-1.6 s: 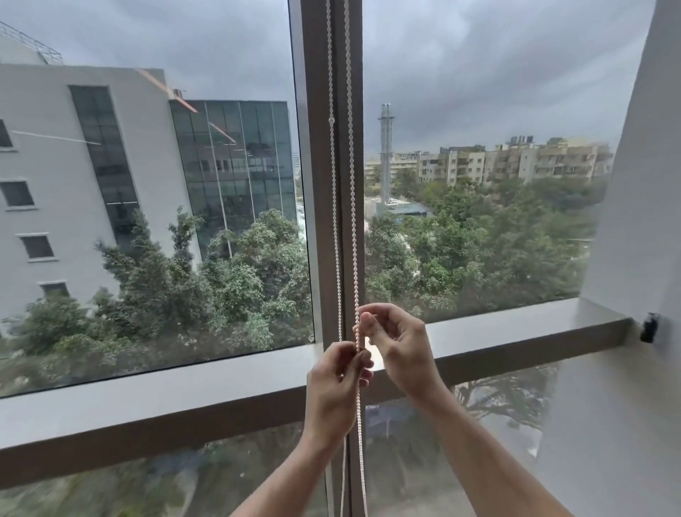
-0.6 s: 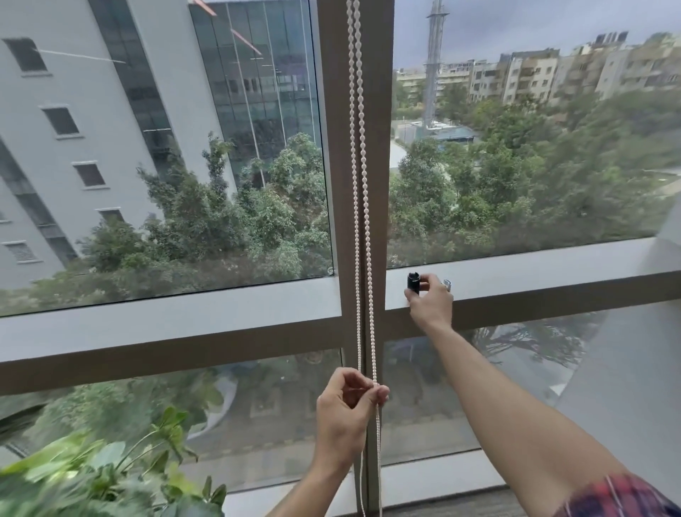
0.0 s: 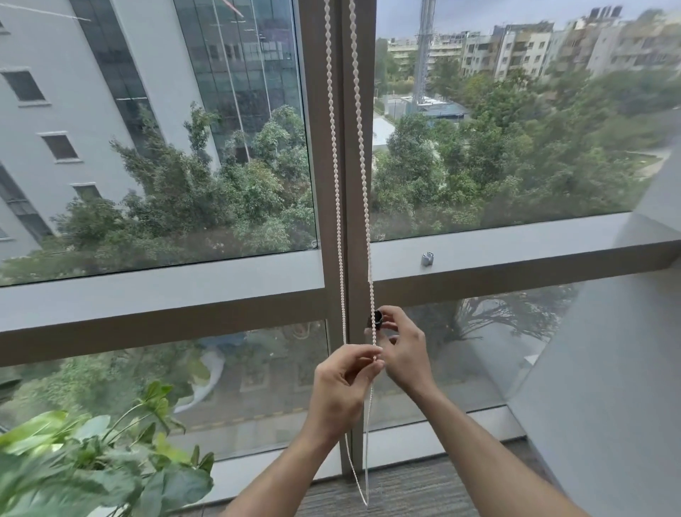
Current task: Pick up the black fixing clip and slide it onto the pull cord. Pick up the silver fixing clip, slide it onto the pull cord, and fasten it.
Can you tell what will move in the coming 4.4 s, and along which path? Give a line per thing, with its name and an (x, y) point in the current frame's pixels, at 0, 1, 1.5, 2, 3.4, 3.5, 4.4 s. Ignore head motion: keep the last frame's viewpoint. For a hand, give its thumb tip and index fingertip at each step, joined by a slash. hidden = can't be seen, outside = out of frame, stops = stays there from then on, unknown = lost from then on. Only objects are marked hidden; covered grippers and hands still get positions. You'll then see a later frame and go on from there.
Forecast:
white beaded pull cord: (369, 261) (365, 277) (364, 275) (363, 274) (353, 271) (353, 271) (354, 276)
black fixing clip: (377, 319) (364, 362) (363, 362) (366, 360) (360, 357) (361, 357) (369, 356)
silver fixing clip: (428, 259) (428, 259) (428, 259) (428, 259) (397, 315) (388, 330) (370, 349)
left hand: (380, 364)/(382, 351) (380, 368)/(373, 329) (375, 375)/(371, 333) (378, 376)/(374, 338) (375, 373)/(365, 339) (375, 373)/(366, 338) (378, 360)/(375, 336)
right hand: (371, 331)/(373, 316) (364, 366)/(364, 348) (362, 375)/(368, 356) (407, 323)/(409, 311) (386, 319)/(397, 313) (380, 337)/(386, 325) (357, 354)/(369, 344)

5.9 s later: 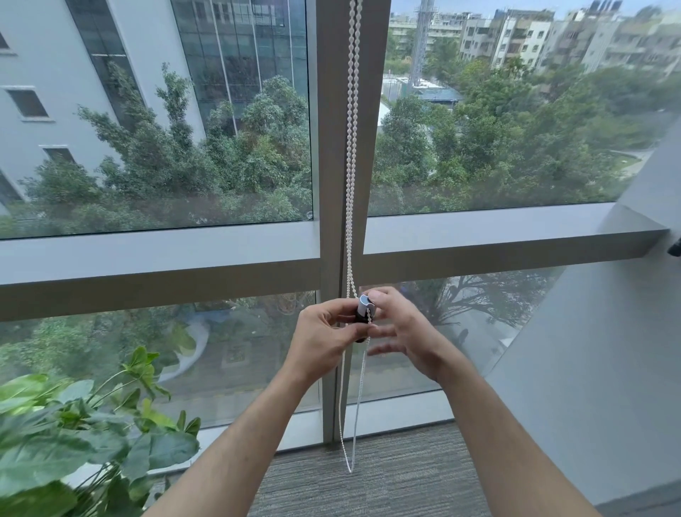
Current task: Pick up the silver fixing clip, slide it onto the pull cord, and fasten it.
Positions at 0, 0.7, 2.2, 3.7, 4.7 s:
silver fixing clip: (365, 305) (365, 305) (362, 307) (350, 299) (350, 311)
left hand: (377, 329)/(375, 308) (371, 327)/(371, 302) (357, 312)/(362, 299) (340, 301)/(350, 296) (347, 306)/(352, 305)
right hand: (370, 294)/(355, 301) (367, 293)/(346, 314) (369, 293)/(336, 314) (358, 318)/(354, 306) (357, 321)/(358, 309)

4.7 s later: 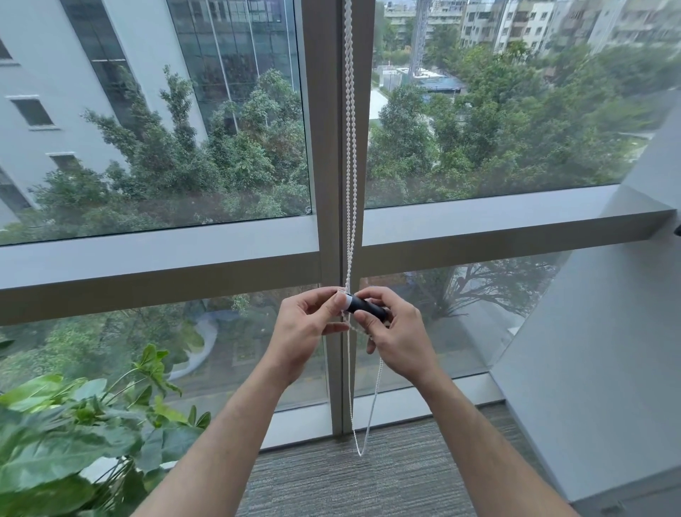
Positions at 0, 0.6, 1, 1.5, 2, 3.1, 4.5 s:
white beaded pull cord: (350, 240) (359, 242) (369, 249) (355, 255) (352, 281) (363, 340) (372, 384)
black fixing clip: (370, 309) (356, 315) (376, 325) (369, 348) (362, 403) (375, 468) (362, 492)
silver fixing clip: (347, 302) (349, 311) (360, 322) (357, 345) (346, 399) (367, 463) (361, 489)
left hand: (344, 297)/(350, 295) (360, 318)/(360, 301) (361, 338)/(362, 318) (356, 338)/(357, 333) (345, 375)/(341, 373) (363, 438)/(364, 438) (363, 476)/(363, 477)
right hand: (355, 311)/(356, 300) (357, 306)/(343, 302) (352, 324)/(353, 318) (344, 345)/(353, 349) (332, 406)/(349, 400) (361, 470)/(364, 459) (353, 495)/(359, 484)

